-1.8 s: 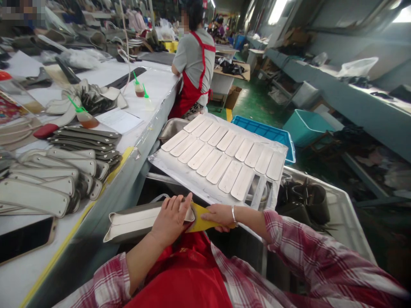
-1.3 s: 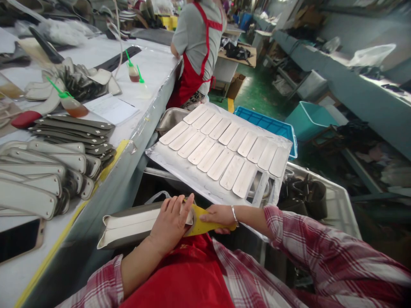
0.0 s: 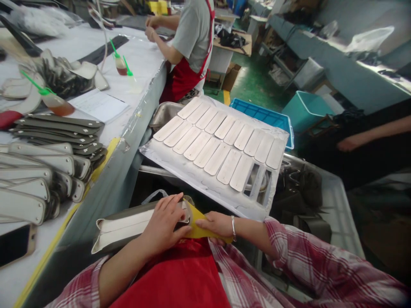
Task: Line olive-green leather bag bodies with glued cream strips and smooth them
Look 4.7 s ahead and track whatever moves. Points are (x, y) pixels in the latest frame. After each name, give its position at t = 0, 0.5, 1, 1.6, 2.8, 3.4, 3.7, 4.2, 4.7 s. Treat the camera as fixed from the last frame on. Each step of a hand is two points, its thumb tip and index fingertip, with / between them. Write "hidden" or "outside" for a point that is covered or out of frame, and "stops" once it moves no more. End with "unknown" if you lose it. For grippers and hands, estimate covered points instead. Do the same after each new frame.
yellow forked smoothing tool: (204, 225) (204, 227) (201, 227) (195, 222) (211, 212) (202, 256) (204, 244) (206, 237) (224, 232)
olive-green leather bag body with cream base: (140, 228) (142, 229) (140, 227) (136, 224) (139, 228) (143, 229) (144, 225) (147, 222) (146, 227)
left hand: (187, 225)/(181, 220) (187, 219)/(187, 222) (185, 233)/(184, 198) (187, 231)/(183, 195) (182, 230)/(177, 198) (183, 224)/(184, 194) (186, 229)/(186, 194) stops
right hand: (195, 221)/(203, 236) (195, 221)/(205, 239) (193, 220)/(202, 240) (189, 217)/(197, 237) (201, 204)/(199, 209) (200, 246)/(193, 258) (200, 234)/(197, 250) (203, 234)/(201, 252) (221, 225)/(217, 243)

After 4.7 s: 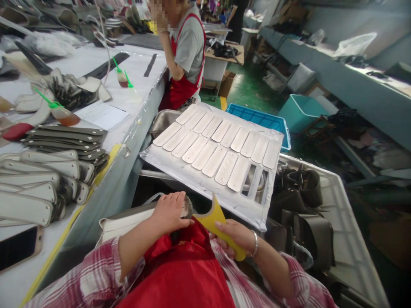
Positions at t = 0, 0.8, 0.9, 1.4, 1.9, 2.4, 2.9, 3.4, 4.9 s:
yellow forked smoothing tool: (219, 226) (202, 207) (201, 206) (200, 205) (210, 211) (205, 231) (205, 223) (208, 211) hidden
olive-green leather bag body with cream base: (146, 223) (146, 218) (145, 218) (147, 215) (144, 221) (144, 223) (146, 219) (144, 219) (138, 221)
left hand: (191, 221)/(185, 193) (188, 215)/(186, 190) (188, 216)/(187, 190) (188, 215)/(186, 189) (186, 218)/(184, 193) (180, 219)/(182, 192) (188, 223)/(183, 192) (191, 217)/(184, 191) (178, 220)/(178, 193)
right hand: (216, 219)/(212, 236) (191, 210)/(193, 210) (190, 211)/(192, 211) (193, 209)/(192, 208) (207, 208)/(204, 216) (199, 227)/(198, 234) (201, 218)/(201, 229) (201, 208)/(204, 217) unknown

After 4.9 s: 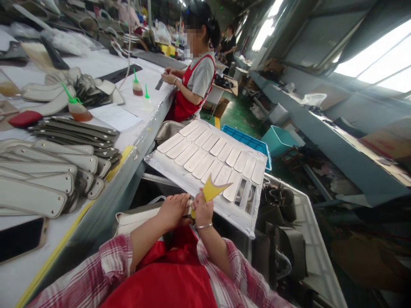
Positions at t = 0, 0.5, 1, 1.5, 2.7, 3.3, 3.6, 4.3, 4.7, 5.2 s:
yellow forked smoothing tool: hidden (221, 233) (217, 236) (216, 227) (215, 220) (216, 216) (216, 216) (214, 214) stops
olive-green leather bag body with cream base: (153, 218) (159, 221) (170, 225) (172, 227) (172, 225) (174, 224) stops
left hand: (190, 219)/(190, 195) (196, 221)/(191, 196) (198, 212)/(194, 195) (201, 219)/(197, 217) (198, 220)/(200, 217) (197, 219)/(199, 217) (198, 219)/(200, 216) (198, 219)/(198, 218) stops

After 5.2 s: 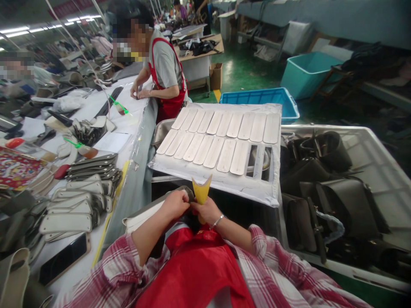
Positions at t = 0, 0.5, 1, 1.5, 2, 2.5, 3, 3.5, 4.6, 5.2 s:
yellow forked smoothing tool: (202, 196) (202, 197) (201, 197) (217, 205) (211, 214) (208, 210) (202, 195) (199, 189) (203, 184) (194, 184)
left hand: (187, 205)/(186, 206) (188, 204)/(187, 205) (187, 202)/(186, 205) (186, 200)/(184, 202) (190, 206)/(185, 186) (188, 204)/(182, 184) (185, 208)/(182, 183) (189, 206)/(182, 180) (184, 210)/(180, 185) (184, 208)/(178, 187)
right hand: (190, 204)/(194, 202) (189, 203)/(193, 203) (188, 203)/(193, 203) (208, 202)/(211, 205) (202, 215)/(205, 212) (200, 210)/(205, 211) (195, 197)/(202, 201) (192, 193)/(200, 195) (195, 190)/(198, 190) (185, 185)/(191, 179)

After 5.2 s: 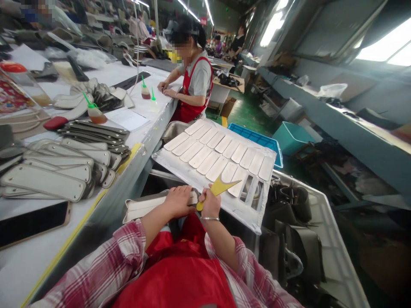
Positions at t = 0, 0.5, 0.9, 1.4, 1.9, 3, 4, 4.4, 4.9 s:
yellow forked smoothing tool: (215, 190) (217, 192) (218, 194) (210, 189) (219, 191) hidden (219, 218) (220, 205) (218, 202)
olive-green leather bag body with cream base: (161, 206) (158, 203) (159, 206) (158, 205) (160, 205) (160, 205) (166, 205) stops

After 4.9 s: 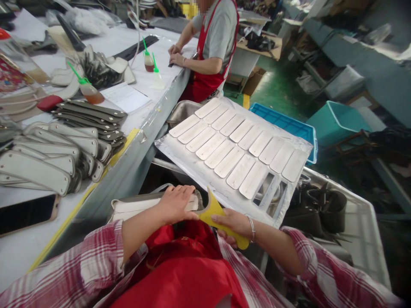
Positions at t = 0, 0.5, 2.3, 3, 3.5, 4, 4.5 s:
yellow forked smoothing tool: (220, 218) (232, 229) (159, 194) (125, 184) (116, 188) (116, 183) (115, 184)
olive-green leather bag body with cream base: (155, 209) (153, 212) (144, 213) (139, 214) (141, 210) (149, 207) (155, 209)
right hand: (211, 215)/(212, 225) (220, 220)/(219, 231) (154, 194)/(159, 192) (105, 185)/(126, 180) (93, 197)/(111, 188) (96, 201)/(107, 193) (88, 207)/(106, 199)

